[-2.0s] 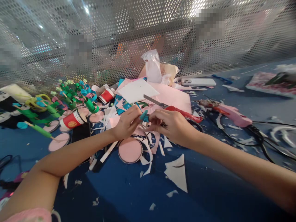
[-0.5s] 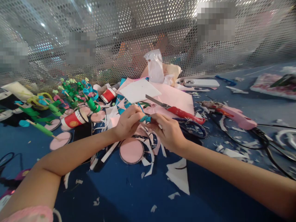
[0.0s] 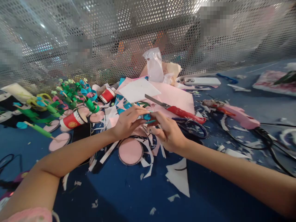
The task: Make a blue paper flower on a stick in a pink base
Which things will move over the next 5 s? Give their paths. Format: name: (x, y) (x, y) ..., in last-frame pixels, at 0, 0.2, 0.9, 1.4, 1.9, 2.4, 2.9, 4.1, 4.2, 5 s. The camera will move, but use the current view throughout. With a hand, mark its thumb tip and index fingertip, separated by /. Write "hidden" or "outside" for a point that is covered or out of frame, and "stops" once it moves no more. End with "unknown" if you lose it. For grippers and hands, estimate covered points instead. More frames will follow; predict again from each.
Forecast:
blue paper flower: (147, 117) (145, 114) (140, 111) (140, 112) (140, 112) (140, 113) (142, 110) (146, 121) stops
left hand: (146, 121)/(150, 114) (145, 117)/(147, 110) (142, 111)/(142, 107) (142, 111)/(141, 108) (142, 111)/(141, 109) (143, 112)/(141, 110) (146, 115)/(145, 107) (153, 128)/(146, 125) (153, 129)/(147, 125) (154, 129)/(145, 127)
right hand: (151, 129)/(147, 120) (156, 124)/(149, 114) (152, 128)/(149, 113) (153, 129)/(153, 117) (153, 131)/(153, 117) (153, 132)/(152, 118) (154, 125)/(159, 114) (148, 117)/(156, 126) (148, 117)/(155, 126) (147, 121)/(155, 128)

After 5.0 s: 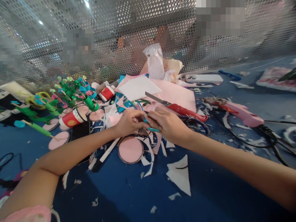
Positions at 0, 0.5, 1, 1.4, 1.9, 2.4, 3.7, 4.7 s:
blue paper flower: (145, 120) (146, 116) (148, 116) (148, 114) (139, 104) (138, 105) (145, 117) (145, 115)
pink hot glue gun: (238, 111) (238, 111) (238, 111) (238, 111) (238, 111) hidden (190, 111) (190, 111)
left hand: (154, 127)/(145, 125) (152, 123)/(144, 122) (150, 128)/(148, 104) (148, 119)/(152, 108) (141, 109)/(140, 99) (141, 108)/(141, 101) (153, 125)/(146, 116) (152, 123)/(147, 113)
right hand: (148, 120)/(156, 126) (150, 110)/(156, 118) (147, 111)/(153, 122) (147, 109)/(148, 119) (214, 98)/(259, 89) unknown

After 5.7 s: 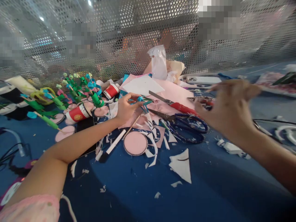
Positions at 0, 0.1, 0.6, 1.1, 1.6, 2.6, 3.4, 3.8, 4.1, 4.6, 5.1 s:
blue paper flower: (140, 99) (140, 99) (136, 98) (141, 100) (143, 101) (144, 104) (146, 102) stops
thin wooden stick: (132, 127) (132, 127) (134, 128) (164, 102) (165, 105) (152, 111) stops
left hand: (146, 102)/(141, 98) (145, 102)/(141, 98) (139, 100)/(138, 95) (144, 103)/(141, 97) (146, 104)/(144, 98) (150, 108)/(146, 100) (150, 107)/(148, 99) stops

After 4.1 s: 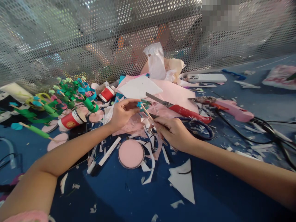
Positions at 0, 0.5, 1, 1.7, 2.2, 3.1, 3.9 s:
blue paper flower: (139, 105) (141, 107) (139, 106) (139, 105) (148, 96) (138, 108) (140, 108)
thin wooden stick: (148, 115) (149, 115) (149, 114) (148, 114) (156, 111) (148, 119) (149, 119)
left hand: (143, 110)/(140, 102) (144, 113)/(142, 104) (144, 111)/(141, 102) (144, 112)/(141, 102) (143, 113)/(138, 88) (142, 115)/(146, 101) (140, 111)/(146, 103)
right hand: (152, 122)/(157, 132) (152, 122)/(157, 131) (152, 122)/(154, 131) (152, 122)/(151, 130) (154, 115)/(146, 120) (147, 127)/(147, 132) (148, 126)/(146, 129)

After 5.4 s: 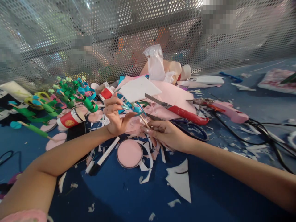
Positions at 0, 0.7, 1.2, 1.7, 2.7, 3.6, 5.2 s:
left hand: (135, 116)/(120, 108) (133, 113)/(124, 109) (137, 116)/(132, 97) (132, 105)/(135, 113) (134, 108)/(136, 118) (133, 108)/(136, 118) (148, 117)/(150, 115)
right hand: (143, 130)/(140, 134) (142, 131)/(139, 135) (143, 129)/(143, 128) (145, 125)/(145, 133) (143, 127)/(146, 135) (142, 128)/(145, 137) (144, 123)/(145, 134)

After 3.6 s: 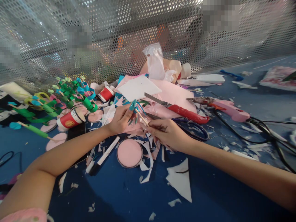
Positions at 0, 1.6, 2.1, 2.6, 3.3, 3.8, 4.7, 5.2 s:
blue paper flower: (135, 107) (140, 109) (127, 88) (125, 86) (124, 85) (119, 84) (121, 83) (132, 88)
thin wooden stick: (144, 120) (147, 124) (135, 109) (133, 111) (132, 109) (130, 108) (133, 107) (137, 109)
round pink base: (129, 154) (129, 154) (129, 154) (129, 154) (129, 154) (133, 139) (140, 130) (142, 128)
left hand: (132, 108)/(135, 117) (148, 117)/(150, 114) (133, 99)/(134, 100) (128, 98)/(132, 97) (130, 98)/(132, 96) (127, 95)/(128, 89) (130, 96)/(129, 94) (138, 101)/(137, 102)
right hand: (141, 128)/(145, 136) (144, 122)/(145, 133) unknown

